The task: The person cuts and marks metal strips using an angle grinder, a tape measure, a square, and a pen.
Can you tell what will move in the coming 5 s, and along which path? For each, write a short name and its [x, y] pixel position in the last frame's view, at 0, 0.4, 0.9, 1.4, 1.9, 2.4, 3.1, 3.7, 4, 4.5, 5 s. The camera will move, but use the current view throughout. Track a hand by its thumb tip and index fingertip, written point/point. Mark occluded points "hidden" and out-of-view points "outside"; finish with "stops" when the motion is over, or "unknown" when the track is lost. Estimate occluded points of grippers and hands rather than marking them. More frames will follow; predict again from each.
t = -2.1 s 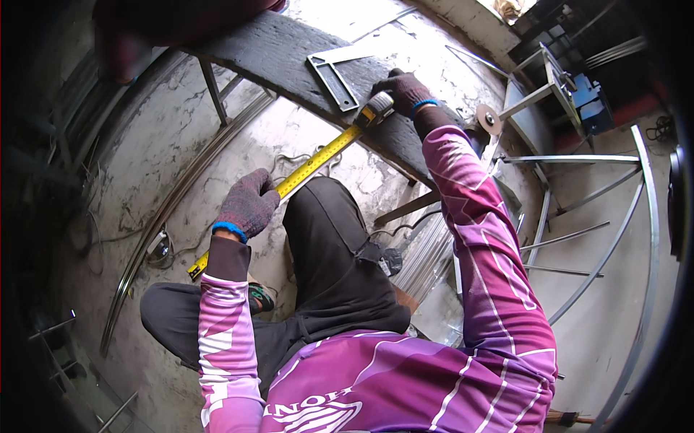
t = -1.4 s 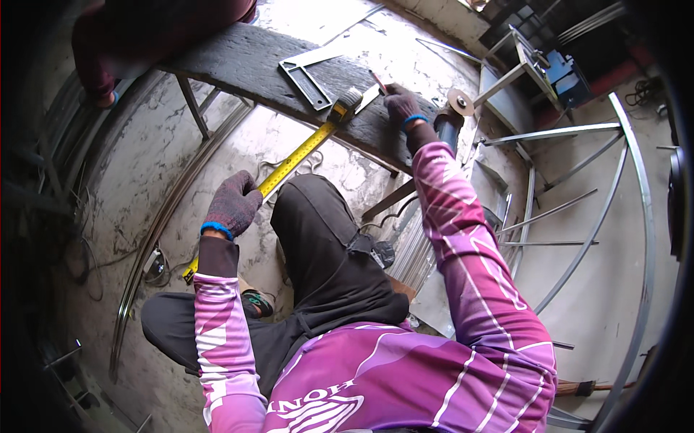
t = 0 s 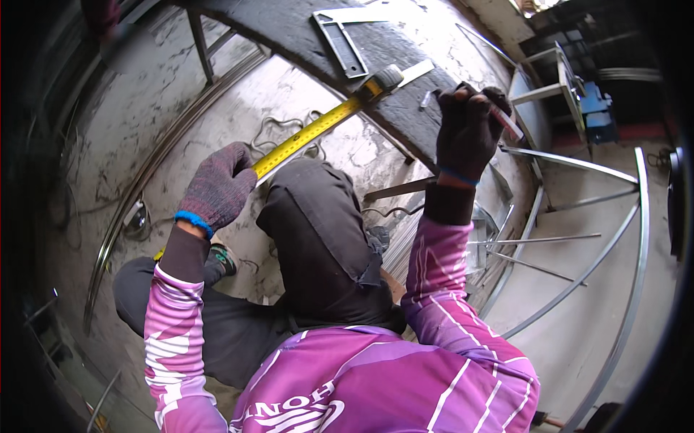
yellow tape measure: [382, 82] [389, 89] [381, 78] [381, 79] [382, 82] [383, 82] hidden hidden [376, 76] [368, 65] [375, 65]
flat metal strip: [307, 144] [301, 151] [301, 151] [302, 150] [302, 151] [303, 150] hidden hidden [310, 143] [325, 126] [328, 120]
white marker pen: [497, 113] [380, 121] [376, 120] [374, 123] [373, 125] [370, 126] [370, 126] [372, 126] [419, 125] [387, 66] [378, 62]
right hand: [487, 100]/[486, 94] [348, 128]/[351, 114] [346, 125]/[347, 112] [342, 133]/[344, 119] [342, 133]/[345, 121] [338, 135]/[343, 121] [338, 135]/[343, 122] [338, 136]/[344, 122] [373, 105]/[374, 92] [364, 78]/[366, 45] [367, 71]/[364, 48]

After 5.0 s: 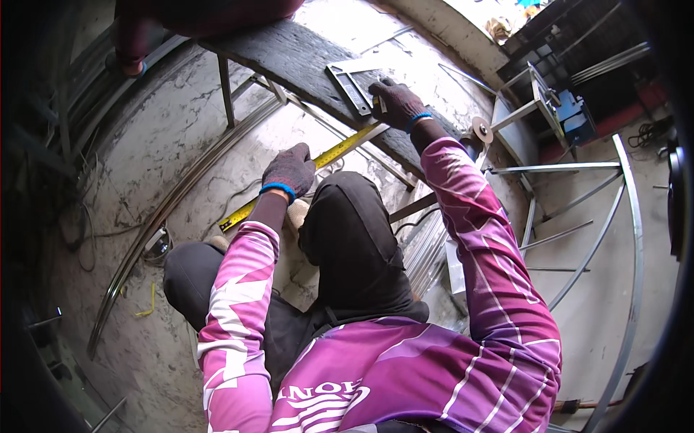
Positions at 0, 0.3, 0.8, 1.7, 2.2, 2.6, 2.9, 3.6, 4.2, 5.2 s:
yellow tape measure: [381, 105] [391, 106] [420, 104] [360, 189] [371, 192] [358, 189] [362, 188] [368, 185] [419, 139] hidden
flat metal strip: [347, 150] [350, 146] [364, 130] [351, 138] stops
white marker pen: [382, 103] [394, 106] [424, 105] [382, 194] [390, 193] [376, 194] [382, 194] [388, 195] [427, 135] [426, 137]
metal try square: [348, 80] [348, 80] [348, 80] [348, 80] [348, 80] [348, 80] [348, 80] [348, 80] [349, 78] [274, 99]
left hand: [310, 164]/[305, 160] [306, 169]/[295, 162] [331, 159]/[321, 150] [214, 293]/[202, 276] [227, 282]/[212, 265] [223, 284]/[212, 268] [224, 283]/[213, 266] [243, 270]/[211, 225] [360, 105]/[351, 93] [270, 137]/[261, 138]
right hand: [374, 111]/[370, 93] [388, 107]/[385, 91] [417, 103]/[419, 87] [354, 195]/[365, 166] [361, 200]/[380, 170] [349, 205]/[369, 167] [352, 202]/[372, 166] [360, 198]/[378, 166] [417, 131]/[429, 121] [427, 129]/[434, 122]

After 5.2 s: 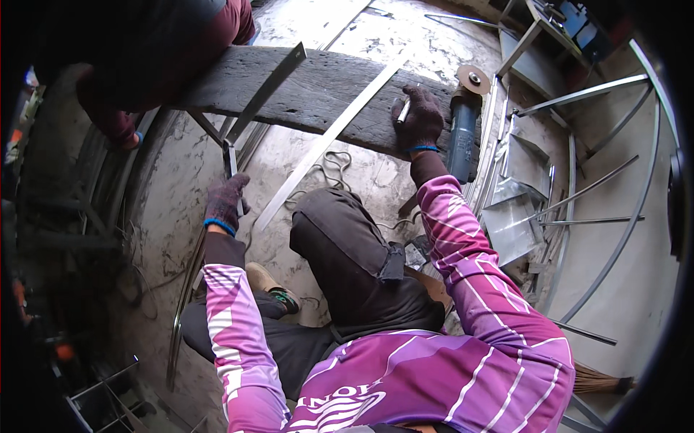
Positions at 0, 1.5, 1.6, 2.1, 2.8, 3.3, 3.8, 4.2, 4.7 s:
flat metal strip: [325, 141] [303, 222] [304, 222] [309, 215] [309, 211] [311, 210] [315, 211] [316, 212] [318, 206]
white marker pen: [404, 110] [344, 130] [344, 131] [347, 134] [353, 144] [356, 172] [362, 161] stops
metal try square: [235, 135] [302, 216] [303, 216] [323, 208] [321, 201] [323, 200] stops
left hand: [244, 173]/[239, 176] [272, 238]/[256, 224] [278, 236]/[262, 223] [294, 221]/[285, 216] [297, 211]/[297, 201] [298, 207]/[304, 185] [313, 201]/[314, 189] [314, 201]/[311, 197] [314, 198]/[311, 195]
right hand: [402, 102]/[407, 91] [334, 134]/[327, 119] [334, 134]/[326, 118] [338, 133]/[330, 118] [339, 136]/[333, 126] [340, 175]/[324, 166] [344, 170]/[328, 154] stops

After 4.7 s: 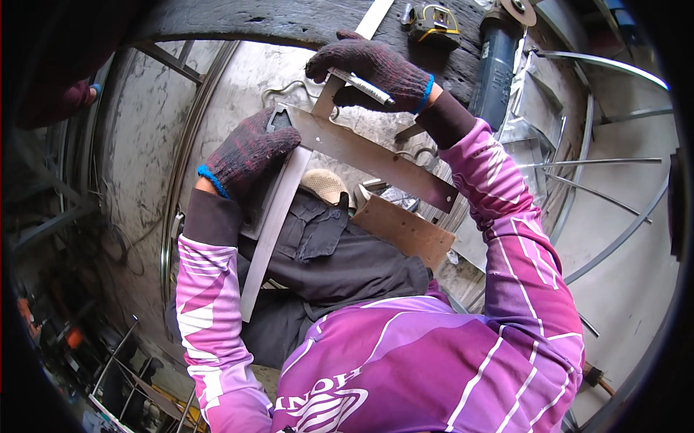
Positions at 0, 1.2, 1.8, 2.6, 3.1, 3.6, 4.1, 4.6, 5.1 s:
white marker pen: [360, 86] [358, 89] [356, 90] [358, 90] [357, 91] [356, 91] [359, 102] [397, 54] [367, 87]
left hand: [296, 133]/[292, 125] [292, 134]/[292, 124] [292, 137]/[290, 122] [292, 134]/[289, 127] [293, 134]/[290, 130] [290, 135]/[284, 125] [286, 146]/[282, 131] [296, 140]/[286, 131] [297, 136]/[290, 130]
right hand: [335, 95]/[314, 74] [330, 99]/[313, 77] [331, 95]/[309, 74] [331, 94]/[312, 75] [329, 95]/[310, 74] [328, 84]/[313, 78] [330, 81]/[311, 81] [375, 58]/[330, 63] [342, 108]/[343, 92]

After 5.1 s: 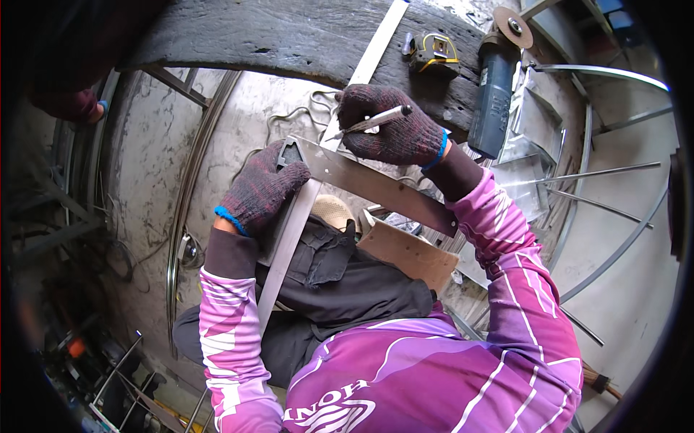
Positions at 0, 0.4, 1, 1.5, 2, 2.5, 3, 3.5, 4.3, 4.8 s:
flat metal strip: [317, 175] [316, 176] [315, 173] [314, 172] [316, 173] [328, 151] [328, 151] [328, 151] [318, 169] [287, 220]
white marker pen: [371, 122] [365, 132] [376, 131] [362, 129] [375, 126] [387, 83] [449, 125] [427, 44] [398, 51] [374, 59]
metal try square: [320, 162] [319, 164] [318, 163] [319, 163] [320, 163] [281, 189] [245, 61] [270, 32] stops
left hand: [304, 168]/[297, 162] [304, 167]/[296, 160] [304, 168]/[294, 162] [303, 168]/[293, 158] [305, 167]/[292, 158] [267, 202]/[263, 182] [220, 60]/[234, 71] [263, 60]/[247, 51] [291, 244]/[290, 231] [274, 241]/[264, 215]
right hand: [347, 143]/[348, 127] [344, 153]/[345, 137] [354, 153]/[360, 138] [344, 148]/[350, 134] [351, 153]/[357, 135] [356, 86]/[344, 84] [421, 121]/[423, 102] [415, 41]/[415, 15] [404, 33]/[400, 15] [344, 61]/[346, 30]

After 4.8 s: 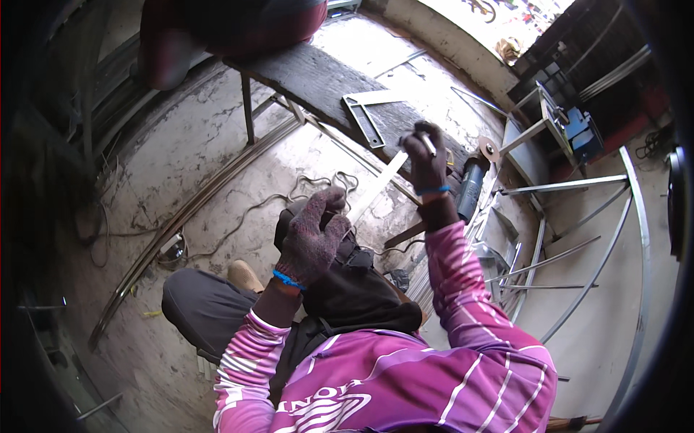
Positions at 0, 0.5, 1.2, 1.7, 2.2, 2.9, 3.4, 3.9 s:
flat metal strip: [360, 206] [330, 249] [330, 249] [330, 249] [367, 215] [364, 194] [348, 210] [348, 210]
white marker pen: [427, 144] [348, 192] [341, 209] [345, 215] [415, 99] [416, 122] stops
small clear pen cap: hidden [285, 203] [315, 216] [318, 227] hidden hidden hidden hidden
blue angle grinder: [473, 182] [473, 182] [473, 182] [473, 182] [473, 182] [477, 184] [481, 216] [477, 245]
left hand: [343, 218]/[342, 200] [279, 211]/[275, 195] [300, 231]/[299, 209] [316, 237]/[306, 195] [317, 258]/[304, 226] [303, 272]/[296, 244] [365, 285]/[353, 263] [445, 303]/[445, 266]
right hand: [410, 141]/[414, 127] [349, 180]/[321, 177] [339, 199]/[310, 206] [331, 212]/[311, 216] [396, 109]/[400, 113] [470, 179]/[488, 176] [477, 206]/[481, 194] [495, 232]/[469, 216]

